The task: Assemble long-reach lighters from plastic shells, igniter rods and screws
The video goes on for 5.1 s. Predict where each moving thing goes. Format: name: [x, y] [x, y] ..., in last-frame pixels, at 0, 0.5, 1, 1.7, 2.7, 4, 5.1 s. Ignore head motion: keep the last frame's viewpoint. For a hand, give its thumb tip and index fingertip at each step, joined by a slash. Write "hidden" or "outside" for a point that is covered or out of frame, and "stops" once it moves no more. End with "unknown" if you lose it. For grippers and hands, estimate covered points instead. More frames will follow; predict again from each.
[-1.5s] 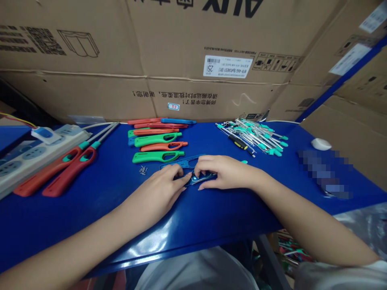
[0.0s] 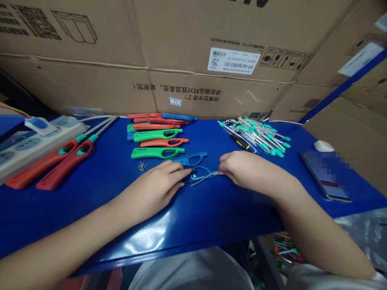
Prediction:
left hand: [181, 181]/[194, 173] [183, 180]/[194, 179] [182, 181]/[196, 180] [178, 181]/[196, 180] [178, 180]/[197, 180] [179, 181]/[196, 179] [182, 182]/[193, 177]
right hand: [226, 171]/[227, 180] [212, 176]/[222, 172] [212, 175]/[222, 173] [209, 176]/[203, 179] [202, 178]/[206, 176] [205, 183]/[202, 176] [241, 131]/[240, 132]

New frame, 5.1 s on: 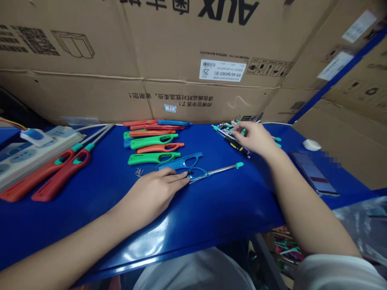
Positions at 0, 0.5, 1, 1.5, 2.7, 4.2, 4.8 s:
blue lighter shell base half: [189, 178] [190, 177] [191, 180] [188, 183] [182, 185] [184, 183] [186, 183]
small teal trigger: hidden hidden [244, 125] [219, 156] [192, 179] stops
right hand: [233, 134]/[233, 135] [246, 131]/[245, 129] [242, 126]/[244, 126] [221, 159]/[226, 154] [201, 177]/[202, 183] [198, 179]/[199, 182] [202, 176]/[199, 178]

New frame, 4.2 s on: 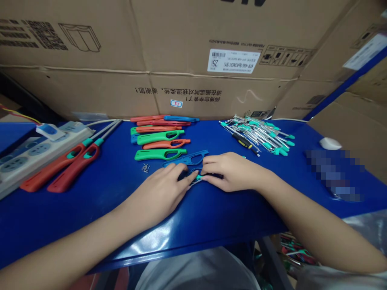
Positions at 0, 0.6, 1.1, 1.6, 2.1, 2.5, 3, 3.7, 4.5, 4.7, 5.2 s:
clear lighter fuel tank: hidden hidden hidden hidden [190, 172] [184, 164] [183, 164] [185, 168] stops
left hand: [188, 186]/[199, 175] [178, 185]/[198, 172] [185, 182]/[197, 171] [182, 181]/[197, 169] [192, 177]/[197, 165] [185, 165]/[184, 171] [187, 162]/[185, 172] [186, 164]/[180, 179] [187, 167]/[181, 178] [188, 167]/[183, 179] [190, 167]/[185, 180]
right hand: [205, 177]/[205, 180] [209, 174]/[205, 176] [253, 136]/[252, 134] [253, 138]/[254, 139] [194, 176]/[195, 173] [196, 183]/[198, 172] [198, 176]/[199, 176] [198, 169]/[194, 171] [198, 168]/[195, 171] [197, 168]/[197, 171] [195, 168]/[197, 170]

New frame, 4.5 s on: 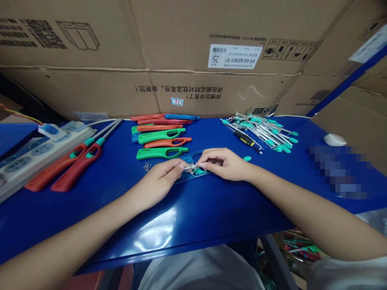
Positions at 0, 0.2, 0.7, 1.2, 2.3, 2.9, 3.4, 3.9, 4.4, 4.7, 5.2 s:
clear lighter fuel tank: [187, 167] [188, 168] [189, 167] [190, 164] [190, 164] [189, 164] [189, 168] [184, 176] stops
left hand: [189, 165]/[183, 176] [190, 166]/[185, 177] [191, 165]/[187, 178] [191, 162]/[184, 180] [191, 162]/[183, 183] [190, 162]/[182, 182] [190, 166]/[182, 184] [183, 175]/[184, 176] [184, 178]/[186, 177] stops
right hand: [200, 166]/[197, 169] [199, 166]/[199, 169] [197, 166]/[199, 169] [198, 162]/[202, 165] [199, 161]/[198, 164] [198, 161]/[201, 162] [196, 166]/[198, 168] [199, 161]/[196, 161] [198, 161]/[195, 163] [198, 163]/[195, 164] [201, 180]/[192, 179]

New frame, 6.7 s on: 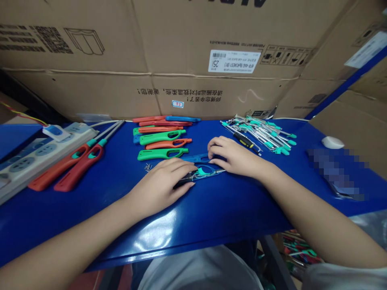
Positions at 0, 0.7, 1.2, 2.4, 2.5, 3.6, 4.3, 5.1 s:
blue lighter shell base half: [191, 176] [190, 178] [188, 179] [187, 165] [188, 167] [188, 164] [188, 169] [182, 164]
blue lighter shell cover half: [191, 159] [189, 171] [188, 174] [187, 162] [188, 163] [188, 162] [188, 166] [182, 162]
metal igniter rod with teal collar: [226, 169] hidden hidden hidden hidden hidden hidden [217, 152]
left hand: [193, 182]/[199, 170] [183, 181]/[187, 169] [181, 183]/[182, 173] [182, 168]/[179, 164] [183, 171]/[185, 160] [186, 172]/[186, 163] [186, 173]/[190, 164] [181, 167]/[181, 162]
right hand: [210, 161]/[210, 161] [207, 176]/[201, 162] [203, 180]/[198, 168] [206, 165]/[211, 161] [206, 163]/[211, 162] [210, 162]/[208, 157] [203, 169]/[201, 163] [228, 153]/[226, 144]

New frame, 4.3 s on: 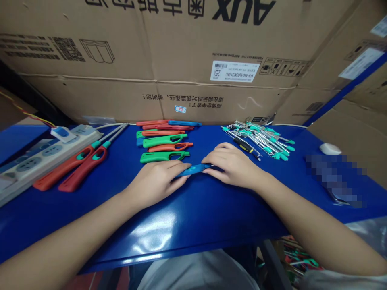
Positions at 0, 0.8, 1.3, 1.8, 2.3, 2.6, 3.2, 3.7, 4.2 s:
blue lighter shell base half: [190, 172] [184, 167] [185, 164] [188, 170] [186, 171] [184, 173] [187, 176] [186, 173] [192, 173]
blue lighter shell cover half: [190, 169] [184, 165] [185, 162] [188, 167] [186, 168] [184, 171] [187, 173] [186, 171] [192, 170]
metal igniter rod with teal collar: hidden [217, 156] [218, 153] [220, 161] [221, 162] [224, 162] [227, 164] [223, 165] [234, 160]
small teal trigger: hidden hidden hidden [192, 166] hidden hidden hidden [194, 169] [205, 168]
left hand: [187, 176]/[191, 167] [182, 170]/[183, 165] [181, 168]/[183, 160] [185, 173]/[190, 163] [186, 174]/[192, 165] [187, 175]/[192, 172] [187, 179]/[192, 174] [190, 177]/[193, 167] [186, 179]/[188, 168]
right hand: [204, 172]/[202, 166] [228, 158]/[227, 149] [228, 154]/[228, 152] [215, 171]/[213, 163] [208, 168]/[204, 165] [205, 171]/[202, 169] [206, 171]/[205, 173] [206, 171]/[207, 171] [224, 159]/[220, 153]

